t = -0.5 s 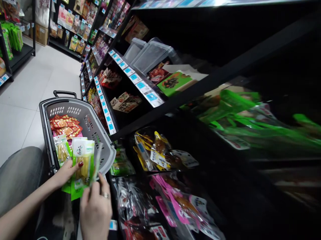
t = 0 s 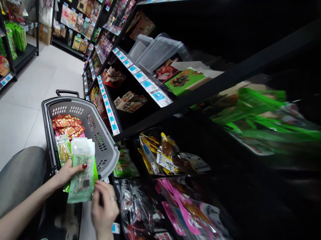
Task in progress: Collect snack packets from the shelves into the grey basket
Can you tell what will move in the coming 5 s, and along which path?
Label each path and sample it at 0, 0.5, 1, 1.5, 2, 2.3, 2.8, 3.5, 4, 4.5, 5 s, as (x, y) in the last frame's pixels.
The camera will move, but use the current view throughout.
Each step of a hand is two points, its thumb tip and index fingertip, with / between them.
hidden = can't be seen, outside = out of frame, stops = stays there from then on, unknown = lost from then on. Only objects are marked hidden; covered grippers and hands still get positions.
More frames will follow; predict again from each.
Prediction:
stack of green snack packets: (76, 165) (81, 151) (77, 161) (72, 165) (73, 160) (71, 163) (79, 164) (78, 164) (75, 164) (74, 167) (77, 164)
green bamboo shoot packet: (82, 171) (87, 173) (88, 163) (84, 171) (86, 169) (84, 169) hidden hidden hidden (82, 172) hidden
green bamboo shoot packet: hidden hidden hidden hidden (124, 159) (125, 175) (94, 175) (93, 165) (89, 171) (98, 166) (87, 178)
left hand: (87, 164)/(88, 162) (90, 166)/(89, 161) (81, 158)/(84, 164) (87, 166)/(87, 161) (89, 167)/(89, 167) (88, 166)/(87, 165) (87, 165)/(88, 160) (85, 160)/(87, 160) (89, 163)/(90, 160) (83, 158)/(85, 161) (88, 162)/(88, 160)
right hand: (100, 188)/(96, 185) (90, 173)/(93, 178) (90, 173)/(85, 172) (124, 159)/(126, 160) (127, 157)/(128, 159) (128, 171)/(124, 172) (100, 177)/(95, 176) (91, 178)/(87, 170) (96, 172)/(99, 173) (96, 179)/(91, 175) (121, 172)/(115, 172)

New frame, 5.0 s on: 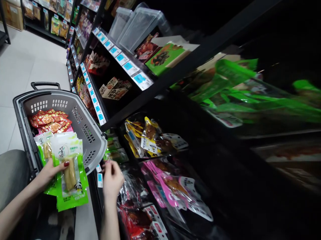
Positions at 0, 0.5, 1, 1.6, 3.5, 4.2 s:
stack of green snack packets: (58, 163) (65, 159) (66, 160) (59, 165) (52, 163) (48, 162)
green bamboo shoot packet: hidden hidden (112, 154) (99, 170) (72, 163) (69, 167)
left hand: (69, 160)/(72, 156) (72, 161)/(75, 159) (72, 162)/(74, 158) (73, 163)/(76, 158) (63, 154)/(65, 159) (66, 154)/(71, 150)

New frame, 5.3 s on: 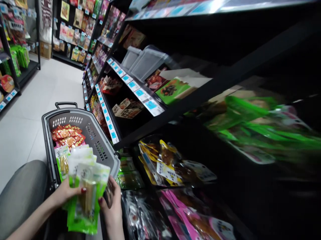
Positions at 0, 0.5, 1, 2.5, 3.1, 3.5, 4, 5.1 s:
stack of green snack packets: (76, 179) (84, 152) (65, 166) (62, 157) stops
green bamboo shoot packet: (89, 198) (90, 164) (67, 175) hidden hidden hidden hidden hidden
green bamboo shoot packet: hidden hidden hidden (129, 195) (97, 208) (82, 178) (78, 179) (77, 170)
green bamboo shoot packet: hidden hidden hidden (131, 196) (101, 204) (88, 176) (85, 178) (104, 175)
left hand: (86, 187)/(88, 176) (79, 152)/(76, 148) (69, 143)/(63, 139) (81, 191)/(93, 179) (90, 226)/(92, 212) (86, 199)/(89, 183) (83, 184)/(79, 164) (75, 173)/(82, 171)
right hand: (96, 197)/(104, 178) (82, 158)/(83, 148) (58, 164)/(68, 155) (140, 199)/(135, 203) (129, 192)/(131, 182) (92, 187)/(92, 191) (91, 183)/(91, 186) (107, 184)/(109, 194)

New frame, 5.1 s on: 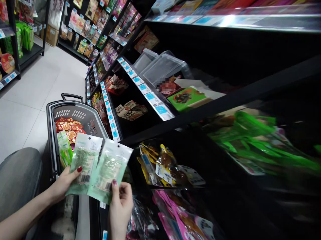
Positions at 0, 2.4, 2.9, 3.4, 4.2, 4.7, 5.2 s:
green bamboo shoot packet: (110, 171) (80, 163) (79, 163) hidden hidden hidden hidden
green bamboo shoot packet: hidden hidden (126, 169) (85, 163) (85, 170) stops
left hand: (84, 167)/(87, 165) (84, 165)/(79, 164) (83, 163)/(77, 157) (83, 166)/(85, 162) (89, 169)/(83, 162) (91, 166)/(78, 150) (90, 170)/(91, 166)

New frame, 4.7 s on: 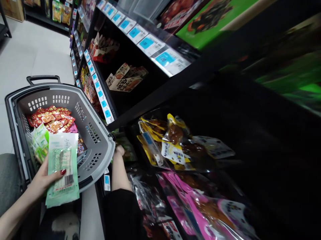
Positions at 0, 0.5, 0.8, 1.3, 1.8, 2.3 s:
green bamboo shoot packet: hidden (119, 191) (65, 166) (66, 172) (65, 161) (56, 154)
left hand: (66, 166)/(57, 147) (67, 170)/(72, 164) (61, 169)/(72, 163) (66, 173)/(72, 166) (50, 164)/(45, 142) (45, 157)/(51, 149)

